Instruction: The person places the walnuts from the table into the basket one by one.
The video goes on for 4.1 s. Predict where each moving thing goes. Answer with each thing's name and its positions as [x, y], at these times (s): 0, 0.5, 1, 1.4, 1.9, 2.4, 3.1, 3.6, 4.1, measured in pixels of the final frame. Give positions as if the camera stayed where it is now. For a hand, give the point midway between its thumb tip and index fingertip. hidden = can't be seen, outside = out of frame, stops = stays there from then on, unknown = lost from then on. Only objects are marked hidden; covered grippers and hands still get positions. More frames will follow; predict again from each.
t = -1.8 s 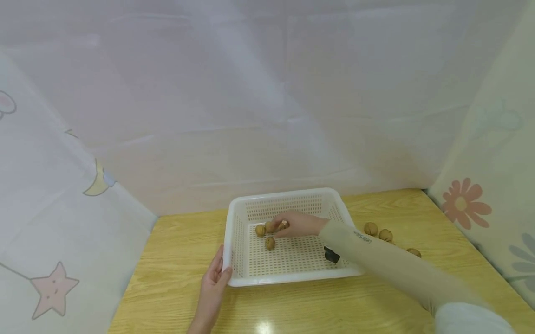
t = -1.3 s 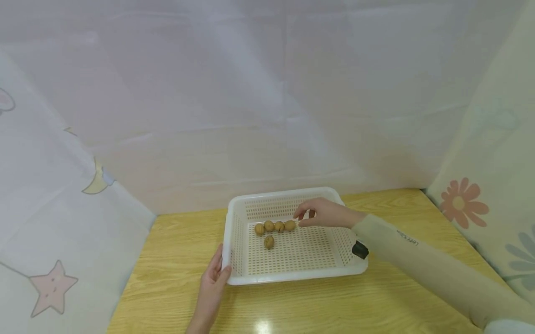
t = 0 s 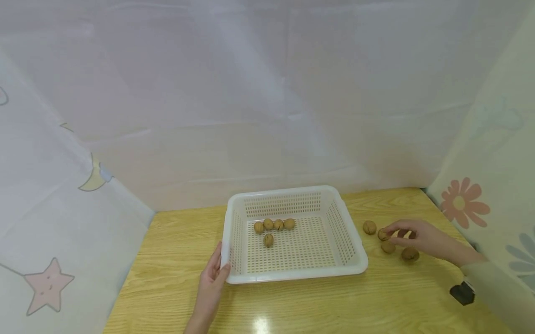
brown walnut: [410, 254] [409, 253] [409, 253] [404, 250] [391, 242] [367, 227] [318, 222] [293, 224] [283, 237]
right hand: [394, 238] [415, 251] [416, 253] [412, 249] [400, 241] [374, 228] [322, 224] [296, 226] [285, 238]

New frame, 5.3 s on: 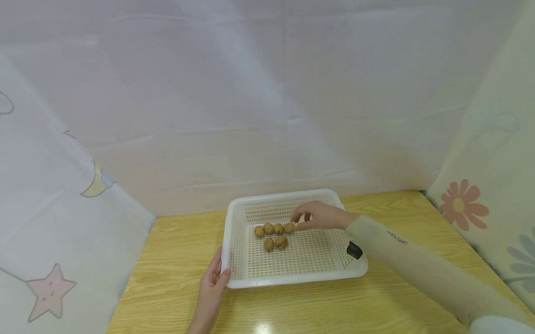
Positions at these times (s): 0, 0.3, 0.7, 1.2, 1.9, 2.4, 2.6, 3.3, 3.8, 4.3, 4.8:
brown walnut: [387, 250] [387, 250] [387, 250] [387, 250] [388, 248] [387, 251] [387, 251] [376, 232] [340, 215] [301, 216] [289, 235]
right hand: [299, 227] [316, 224] [345, 226] [380, 234] [395, 250] [393, 251] [393, 253] [383, 232] [345, 217] [305, 218] [294, 235]

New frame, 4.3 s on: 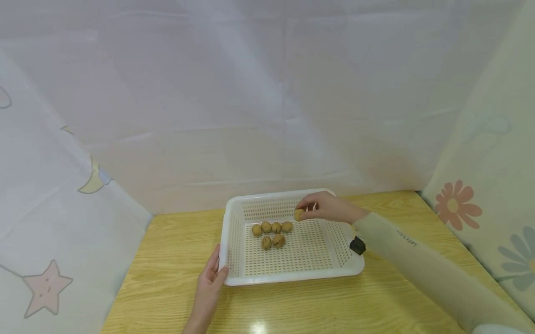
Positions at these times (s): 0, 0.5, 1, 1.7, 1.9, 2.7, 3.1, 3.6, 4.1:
brown walnut: [299, 214] [287, 233] stops
right hand: [303, 217] [291, 234] [291, 238] [305, 218] [318, 216] [375, 227] [382, 230] [384, 234] [385, 235]

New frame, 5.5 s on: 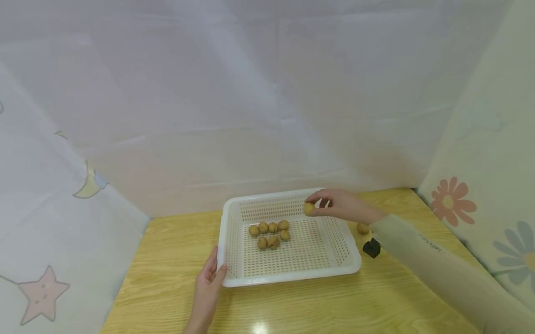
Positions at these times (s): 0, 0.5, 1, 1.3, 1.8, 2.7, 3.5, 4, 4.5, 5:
brown walnut: [309, 209] [286, 210] [292, 219] [290, 224] stops
brown walnut: [363, 228] [363, 228] [363, 228] [363, 228] [363, 228] [363, 228] [363, 227] [362, 227] [361, 224] [357, 215]
right hand: [314, 210] [290, 210] [296, 220] [294, 225] [295, 218] [355, 211] [368, 226] [367, 227] [365, 225] [362, 216]

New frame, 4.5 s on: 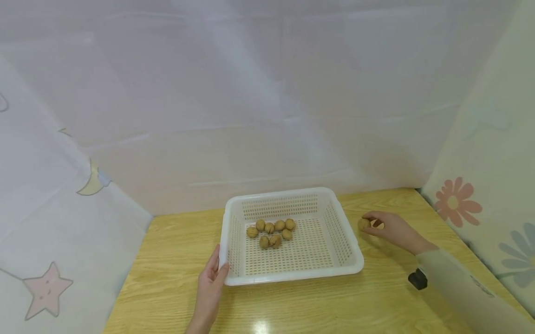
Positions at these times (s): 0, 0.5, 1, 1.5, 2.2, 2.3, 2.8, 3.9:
brown walnut: [364, 225] [360, 215] [330, 207] [297, 211] [292, 231] [291, 232] [287, 236] [288, 237]
right hand: [368, 225] [365, 216] [336, 209] [302, 214] [296, 233] [295, 234] [292, 237] [359, 216]

